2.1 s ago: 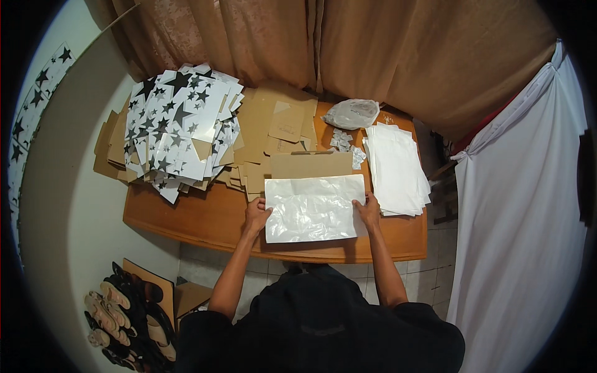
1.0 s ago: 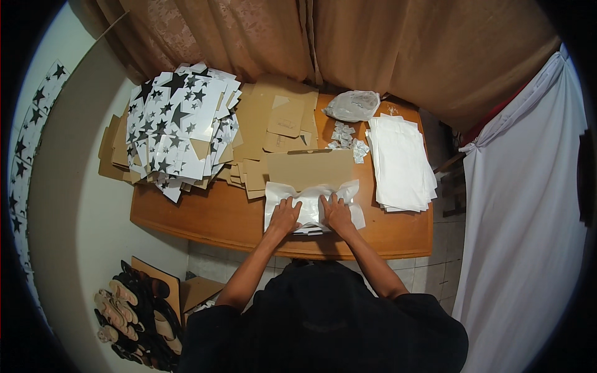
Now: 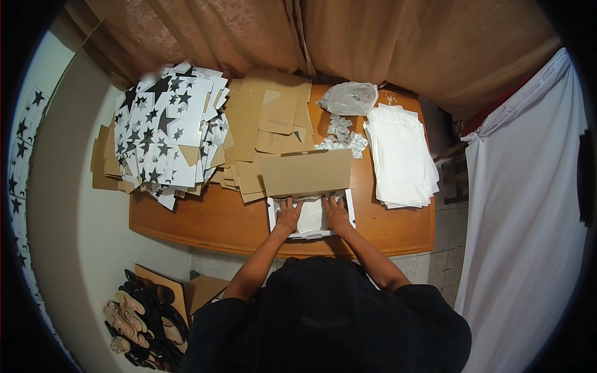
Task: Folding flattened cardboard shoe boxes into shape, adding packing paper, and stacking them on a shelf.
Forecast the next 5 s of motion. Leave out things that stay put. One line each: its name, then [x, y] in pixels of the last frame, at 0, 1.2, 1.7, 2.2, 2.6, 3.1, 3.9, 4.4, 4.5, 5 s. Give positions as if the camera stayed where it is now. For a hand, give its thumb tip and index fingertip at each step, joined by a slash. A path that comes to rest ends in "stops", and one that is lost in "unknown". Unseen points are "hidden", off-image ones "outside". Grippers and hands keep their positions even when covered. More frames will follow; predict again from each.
star-patterned shoe box: [310, 204] [309, 204] [295, 206] [275, 211] stops
white packing paper sheet: [312, 214] [275, 220] stops
small silica gel packet: hidden hidden hidden hidden hidden hidden [338, 179] [334, 185] [326, 190] [281, 217]
left hand: [294, 230]/[302, 202] [269, 200]/[265, 199] [261, 223]/[258, 219] [244, 231]/[237, 225] [297, 203]/[294, 198] [336, 185]/[333, 184] [334, 179]/[334, 177] [334, 184]/[332, 182] [326, 188]/[324, 187] [277, 218]/[274, 216]
right hand: [330, 214]/[324, 197] [348, 193]/[352, 181] [335, 208]/[336, 194] [314, 208]/[316, 192] [338, 201]/[341, 194] [350, 190]/[351, 185] [341, 181]/[344, 174] [340, 183]/[337, 181] [331, 188]/[329, 186] [283, 216]/[283, 212]

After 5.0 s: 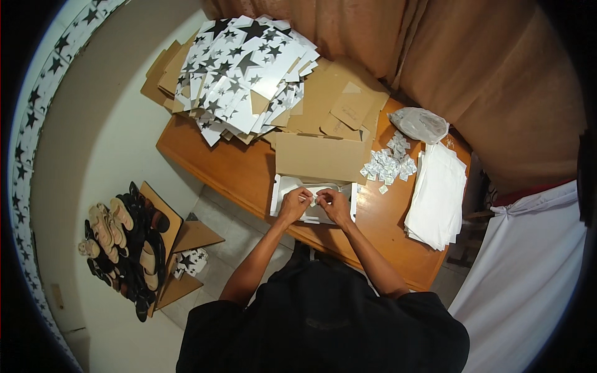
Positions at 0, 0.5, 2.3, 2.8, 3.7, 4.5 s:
left hand: [311, 199]/[310, 196] [282, 196]/[278, 191] [304, 216]/[309, 210] [302, 217]/[310, 213] [292, 217]/[301, 209] [311, 220]/[313, 215]
right hand: [318, 199]/[319, 196] [353, 204]/[351, 194] [330, 219]/[330, 211] [331, 223]/[326, 216] [324, 224]/[322, 217] [325, 225]/[321, 217]

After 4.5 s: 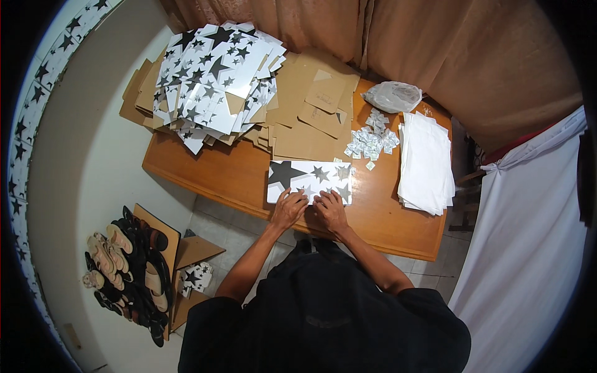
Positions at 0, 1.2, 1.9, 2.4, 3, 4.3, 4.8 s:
star-patterned shoe box: [310, 183] [302, 188] [267, 263] outside hidden hidden hidden
left hand: [305, 208]/[306, 202] [345, 219]/[321, 210] [279, 283]/[247, 292] outside unknown
right hand: [319, 210]/[314, 203] [341, 181]/[341, 160] [299, 258]/[279, 230] outside/[169, 372] unknown

